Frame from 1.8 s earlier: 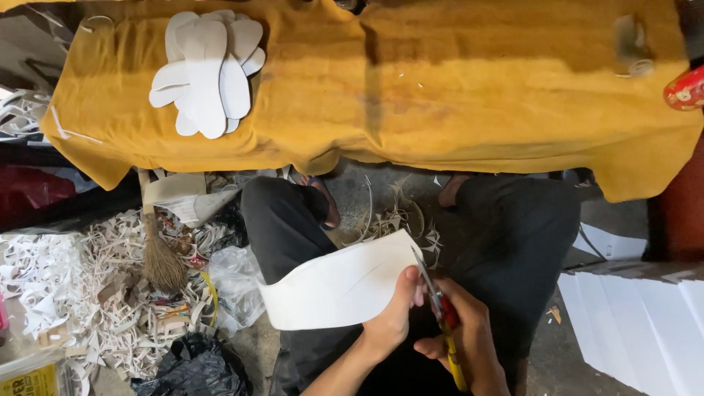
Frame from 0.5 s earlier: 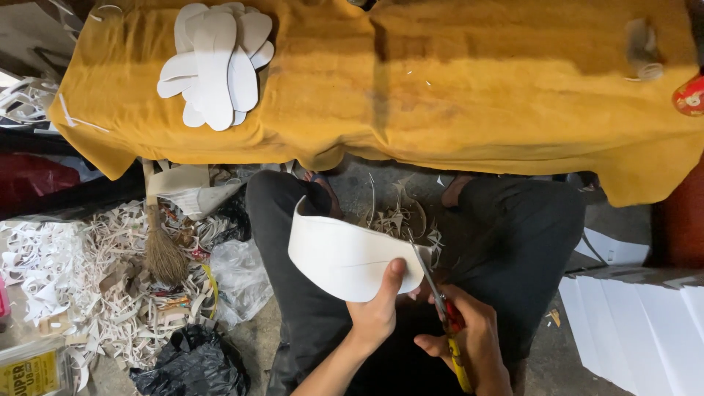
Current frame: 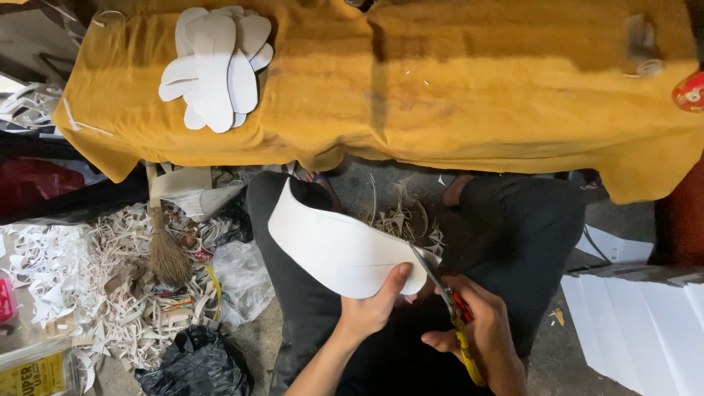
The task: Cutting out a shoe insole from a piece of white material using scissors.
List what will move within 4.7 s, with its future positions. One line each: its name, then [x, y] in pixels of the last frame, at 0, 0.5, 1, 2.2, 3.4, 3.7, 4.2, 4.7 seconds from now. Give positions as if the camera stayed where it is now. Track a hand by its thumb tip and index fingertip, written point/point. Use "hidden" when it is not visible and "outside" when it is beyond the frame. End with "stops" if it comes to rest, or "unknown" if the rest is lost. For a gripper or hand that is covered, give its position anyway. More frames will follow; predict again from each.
white insole piece: [339, 251] [346, 238] [355, 228] [371, 231] [374, 230] [374, 230] [375, 228] [386, 241]
left hand: [406, 267]/[406, 270] [391, 258]/[384, 243] [399, 263]/[392, 245] [387, 248]/[386, 264] [393, 249]/[388, 270] [396, 250]/[392, 269] [393, 246]/[391, 263] [398, 253]/[399, 266]
right hand: [420, 335]/[431, 291] [420, 338]/[439, 293] [421, 336]/[441, 295] [417, 330]/[440, 296] [418, 338]/[435, 286] [418, 328]/[437, 294] [418, 342]/[437, 297] [422, 343]/[431, 307]

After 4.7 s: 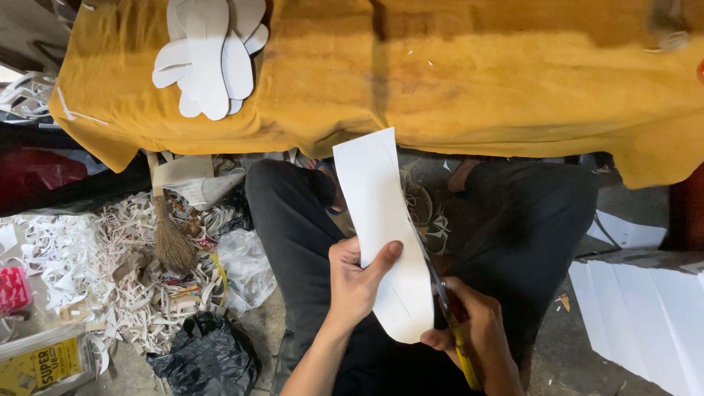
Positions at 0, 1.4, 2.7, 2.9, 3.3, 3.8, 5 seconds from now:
white insole piece: [385, 233] [400, 263] [413, 293] [417, 298] [409, 299] [402, 307] [365, 309]
red and yellow scissors: [445, 305] [447, 311] [450, 311] [453, 306] [445, 301] [453, 299] [462, 303]
left hand: [397, 246]/[399, 259] [399, 230]/[405, 240] [411, 242]/[408, 265] [417, 252]/[413, 273] [408, 231]/[402, 259] [416, 246]/[418, 265] [420, 257]/[361, 263]
right hand: [422, 337]/[433, 299] [448, 335]/[433, 316] [439, 313]/[430, 300] [446, 303]/[435, 300] [447, 329]/[436, 308] [447, 329]/[438, 295] [431, 339]/[445, 286]

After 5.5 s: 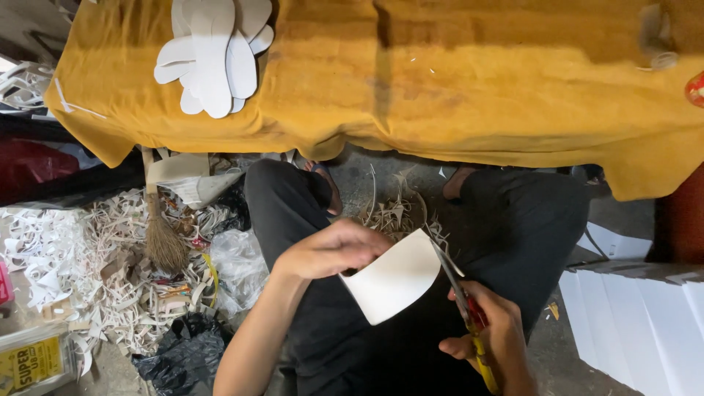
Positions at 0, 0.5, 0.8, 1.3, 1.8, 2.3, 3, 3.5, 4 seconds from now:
white insole piece: [391, 279] [384, 272] [351, 292] [345, 285] [343, 267] [355, 266] [341, 253] [354, 239] [357, 234]
red and yellow scissors: [465, 310] [450, 309] [449, 309] [455, 312] [450, 310] [446, 311] [458, 310] stops
left hand: [376, 253]/[400, 257] [433, 301]/[437, 298] [422, 252]/[428, 298] [427, 256]/[413, 299] [423, 249]/[414, 291] [420, 252]/[424, 291] [424, 259]/[406, 299] [422, 251]/[406, 293] [422, 253]/[404, 292]
right hand: [439, 342]/[451, 299] [428, 345]/[433, 313] [424, 343]/[436, 317] [433, 345]/[438, 305] [431, 348]/[433, 301] [426, 345]/[430, 313] [430, 341]/[443, 303] [434, 342]/[444, 308] [435, 338]/[437, 302]

